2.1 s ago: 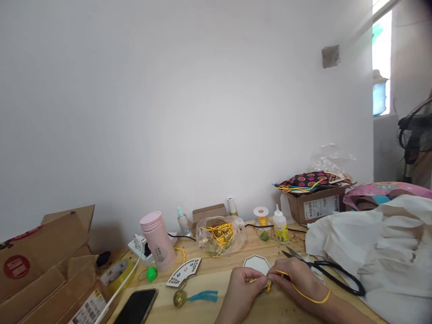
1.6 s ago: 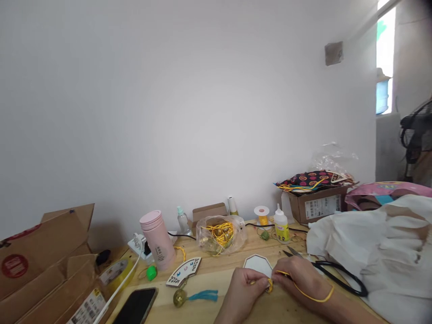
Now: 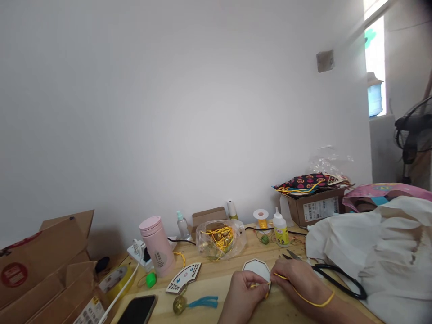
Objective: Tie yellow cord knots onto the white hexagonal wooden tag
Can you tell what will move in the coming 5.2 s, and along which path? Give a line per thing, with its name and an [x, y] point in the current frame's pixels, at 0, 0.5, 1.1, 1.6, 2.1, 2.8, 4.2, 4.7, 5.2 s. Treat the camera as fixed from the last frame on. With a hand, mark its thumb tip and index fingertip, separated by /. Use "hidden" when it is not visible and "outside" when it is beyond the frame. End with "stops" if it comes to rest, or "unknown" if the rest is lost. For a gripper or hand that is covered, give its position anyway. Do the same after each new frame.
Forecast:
yellow cord: [271, 284] [266, 288] [274, 282] [268, 288] [270, 290] [261, 283] [271, 287] [271, 289] [272, 291]
left hand: [268, 285]/[268, 285] [264, 286]/[265, 286] [268, 286]/[269, 285] [265, 282]/[264, 282] [268, 285]/[267, 286] [259, 274]/[258, 277] [268, 284]/[267, 284] [268, 282]/[269, 287] [268, 283]/[268, 289]
right hand: [273, 274]/[274, 282] [270, 284]/[267, 279] [271, 294]/[269, 292] [271, 272]/[275, 289] [266, 287]/[263, 285] [286, 237]/[289, 251] unknown

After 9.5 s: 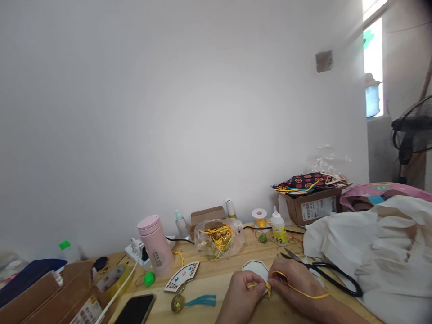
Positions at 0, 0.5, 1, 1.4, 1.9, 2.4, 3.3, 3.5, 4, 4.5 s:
yellow cord: [269, 287] [270, 285] [254, 280] [263, 286] [267, 288] [267, 285] [271, 280] [272, 280] [271, 283] [270, 283]
left hand: [264, 283]/[265, 285] [268, 286]/[267, 288] [253, 275]/[252, 276] [260, 280]/[260, 283] [266, 285]/[265, 290] [266, 281]/[263, 285] [269, 278]/[269, 280] [268, 279]/[269, 283] [265, 276]/[265, 283] [268, 274]/[268, 288]
right hand: [274, 278]/[271, 284] [276, 261]/[275, 268] [296, 228]/[293, 227] [274, 268]/[266, 250] [271, 282]/[267, 289] [269, 273]/[263, 281] [269, 282]/[264, 281] [269, 283]/[265, 282] [273, 277]/[268, 277] [272, 286]/[269, 286]

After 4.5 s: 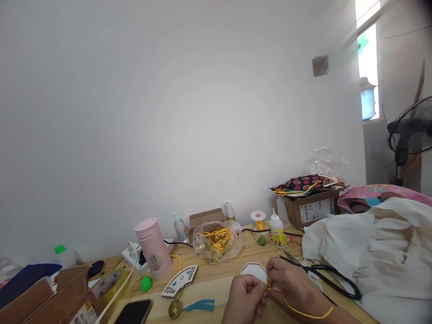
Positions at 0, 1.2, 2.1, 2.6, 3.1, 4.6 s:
yellow cord: [269, 287] [266, 285] [266, 286] [265, 285] [267, 285] [253, 283]
left hand: [267, 278]/[267, 292] [261, 281]/[264, 278] [264, 281]/[264, 271] [264, 282]/[264, 271] [268, 285]/[267, 272] [242, 272]/[243, 268]
right hand: [271, 290]/[268, 289] [269, 280]/[271, 294] [276, 283]/[267, 288] [268, 282]/[266, 292] [273, 285]/[268, 293] [317, 217]/[311, 239]

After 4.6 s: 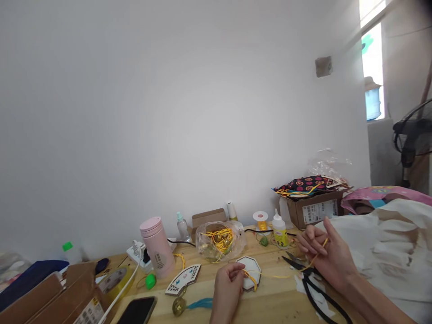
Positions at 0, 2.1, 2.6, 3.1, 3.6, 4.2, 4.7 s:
yellow cord: [255, 282] [268, 286] [261, 285] [266, 288] [270, 292] [272, 295] [270, 297]
right hand: [320, 218]/[314, 239] [272, 281]/[268, 286] [282, 257]/[274, 251] [270, 284]/[269, 292] [275, 284]/[270, 293] [282, 289]/[276, 294] [277, 289]/[272, 294]

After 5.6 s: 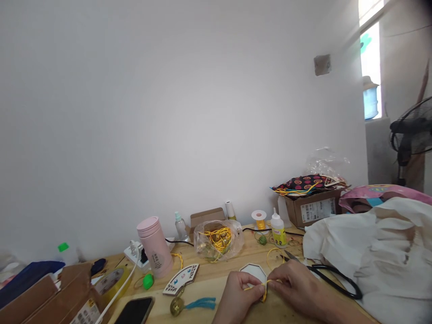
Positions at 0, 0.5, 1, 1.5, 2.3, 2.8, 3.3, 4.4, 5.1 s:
right hand: [271, 282]/[272, 291] [268, 279]/[266, 288] [268, 276]/[266, 285] [270, 276]/[267, 287] [270, 273]/[266, 284] [272, 275]/[268, 284] [268, 282]/[264, 289] [269, 281]/[270, 295] [268, 278]/[267, 288]

